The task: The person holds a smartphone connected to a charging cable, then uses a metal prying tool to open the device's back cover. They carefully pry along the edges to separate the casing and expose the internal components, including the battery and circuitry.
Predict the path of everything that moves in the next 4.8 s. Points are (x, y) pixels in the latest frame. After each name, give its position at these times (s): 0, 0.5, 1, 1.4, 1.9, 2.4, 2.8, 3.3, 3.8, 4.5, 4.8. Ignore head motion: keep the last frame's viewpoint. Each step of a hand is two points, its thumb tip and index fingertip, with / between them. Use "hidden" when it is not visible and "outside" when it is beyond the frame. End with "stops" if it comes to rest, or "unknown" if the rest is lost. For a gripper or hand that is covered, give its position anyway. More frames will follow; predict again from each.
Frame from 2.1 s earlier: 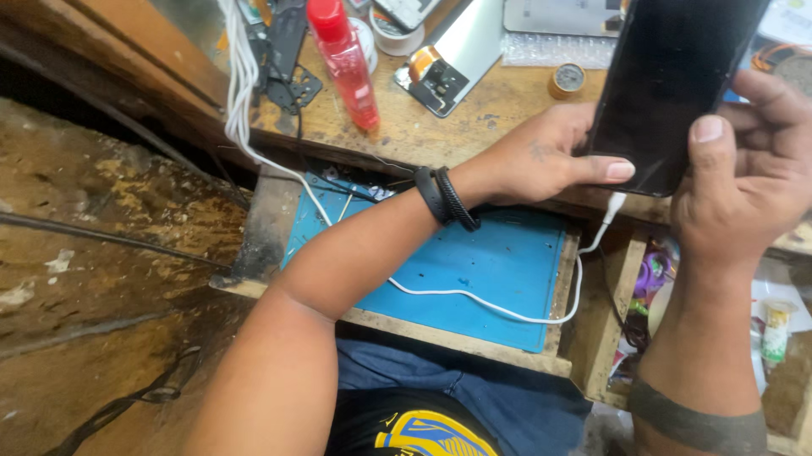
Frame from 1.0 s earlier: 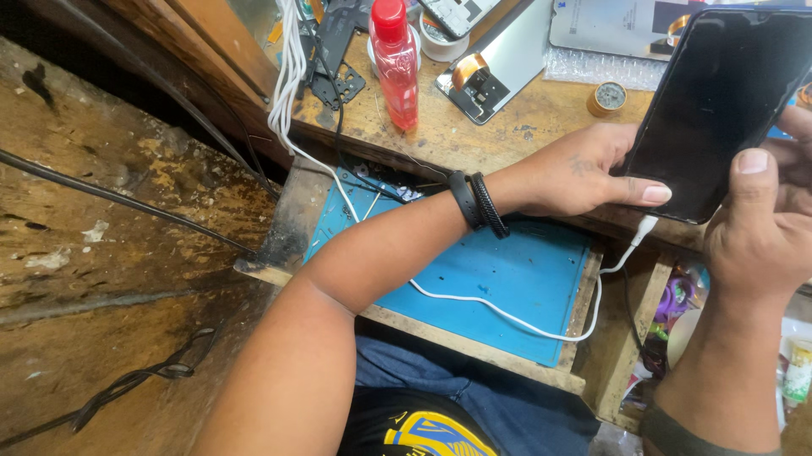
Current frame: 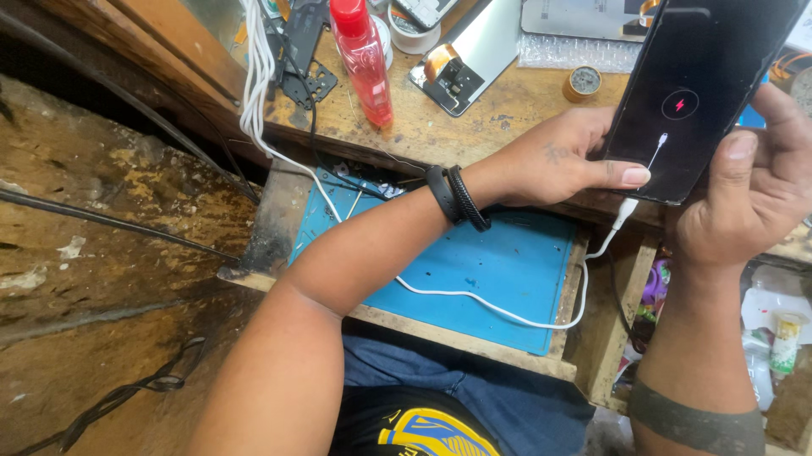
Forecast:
black smartphone with blue frame: (695, 89) (692, 91) (694, 94) (688, 95) (689, 95) (677, 97) (694, 106) (684, 108) (662, 136) (672, 96) (679, 91)
left hand: (641, 179)/(667, 146) (644, 179)/(665, 150) (646, 181)/(659, 156) (639, 183)/(658, 157) (642, 182)/(660, 153) (626, 187)/(656, 152) (640, 186)/(666, 155) (640, 189)/(669, 158) (627, 191)/(656, 155) (624, 182)/(651, 143) (630, 183)/(660, 141)
right hand: (738, 138)/(757, 95) (738, 137)/(737, 109) (736, 143)/(743, 110) (730, 146)/(739, 113) (730, 141)/(737, 114) (719, 148)/(753, 118) (720, 149)/(788, 116) (720, 157)/(746, 129) (711, 157)/(734, 139) (711, 144)/(723, 107) (716, 152)/(736, 115)

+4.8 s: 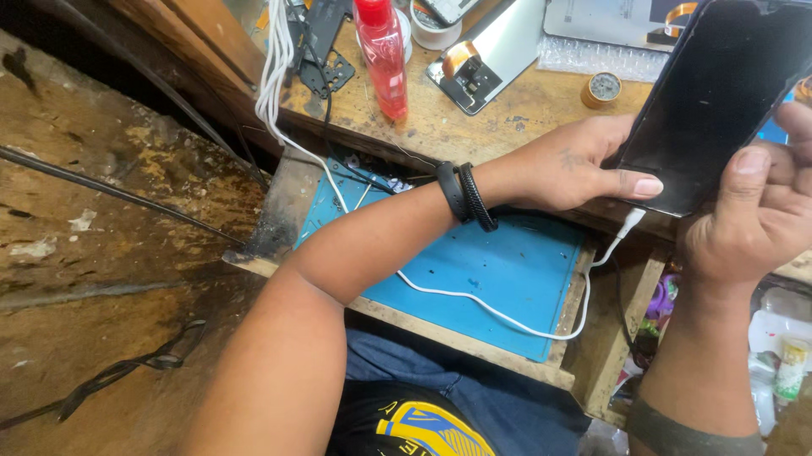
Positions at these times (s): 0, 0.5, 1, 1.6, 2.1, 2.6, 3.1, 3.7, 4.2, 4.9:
black smartphone with blue frame: (710, 101) (714, 105) (719, 103) (720, 105) (720, 106) (713, 111) (703, 119) (704, 120) (707, 126) (710, 119)
left hand: (654, 192)/(687, 150) (654, 193)/(685, 156) (658, 189)/(692, 149) (657, 192)/(689, 153) (659, 193)/(688, 153) (651, 194)/(679, 157) (653, 198)/(677, 166) stops
right hand: (745, 164)/(767, 128) (748, 154)/(768, 123) (751, 150)/(779, 120) (753, 150)/(772, 127) (745, 156)/(769, 129) (747, 158)/(776, 130) (745, 158)/(767, 137) (745, 158)/(770, 136) (750, 167)/(770, 145) (740, 169)/(760, 141)

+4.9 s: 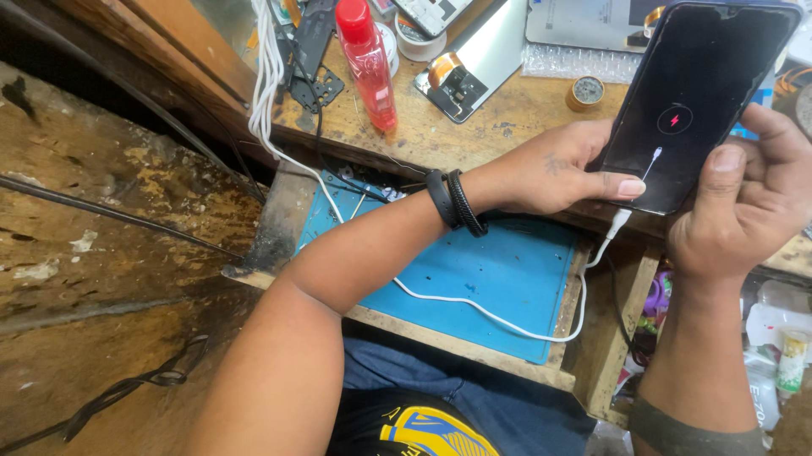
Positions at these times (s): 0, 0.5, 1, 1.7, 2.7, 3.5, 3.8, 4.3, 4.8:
black smartphone with blue frame: (689, 106) (686, 113) (680, 110) (665, 115) (663, 127) (655, 130) (647, 132) stops
white charging cable: (467, 301) (470, 300) (501, 281) (512, 272) (526, 275) (531, 281) (517, 278) (503, 279) (495, 285)
left hand: (637, 192)/(663, 157) (637, 192)/(663, 154) (648, 185)/(679, 141) (632, 183)/(669, 105) (658, 130)/(665, 137) (649, 169)/(666, 125) (643, 172)/(659, 118) (639, 169)/(651, 114) (637, 170)/(646, 113)
right hand: (721, 154)/(741, 125) (726, 154)/(758, 115) (719, 158)/(747, 131) (704, 185)/outside (663, 227)/(808, 163) (672, 176)/(720, 144) (671, 176)/(706, 153) stops

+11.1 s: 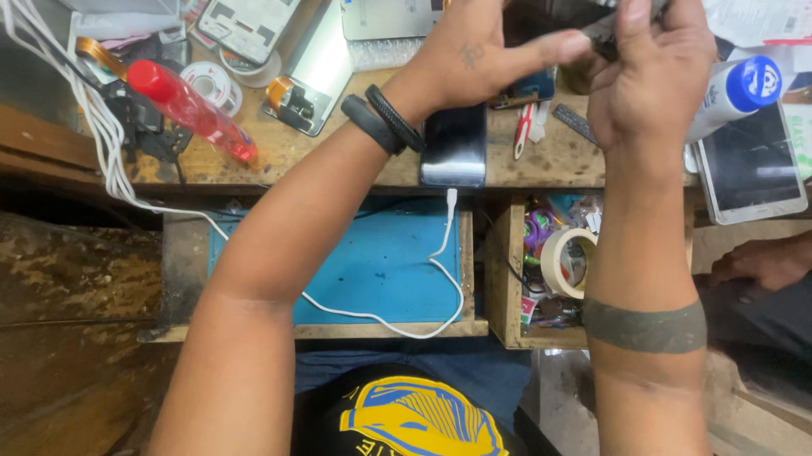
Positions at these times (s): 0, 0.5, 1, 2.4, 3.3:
dark phone with worn gray casing: (596, 19) (620, 30) (550, 42) (566, 58) (551, 64)
right hand: (635, 1)/outside (672, 1)/outside (534, 76)/(598, 13) (619, 56)/(636, 46) (604, 63)/(625, 27)

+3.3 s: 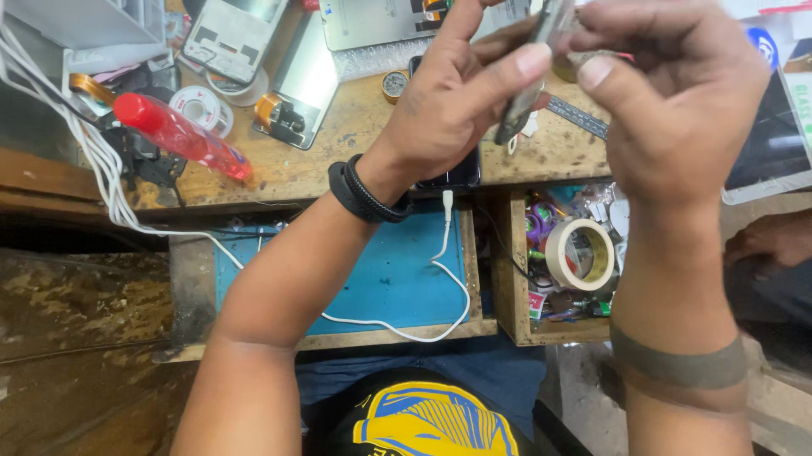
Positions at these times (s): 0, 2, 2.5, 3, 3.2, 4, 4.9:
right hand: (591, 64)/(611, 23) (582, 105)/(577, 89) (581, 111)/(575, 98) (599, 114)/(591, 99) (595, 124)/(592, 106) (785, 217)/(778, 197) outside/(806, 242)

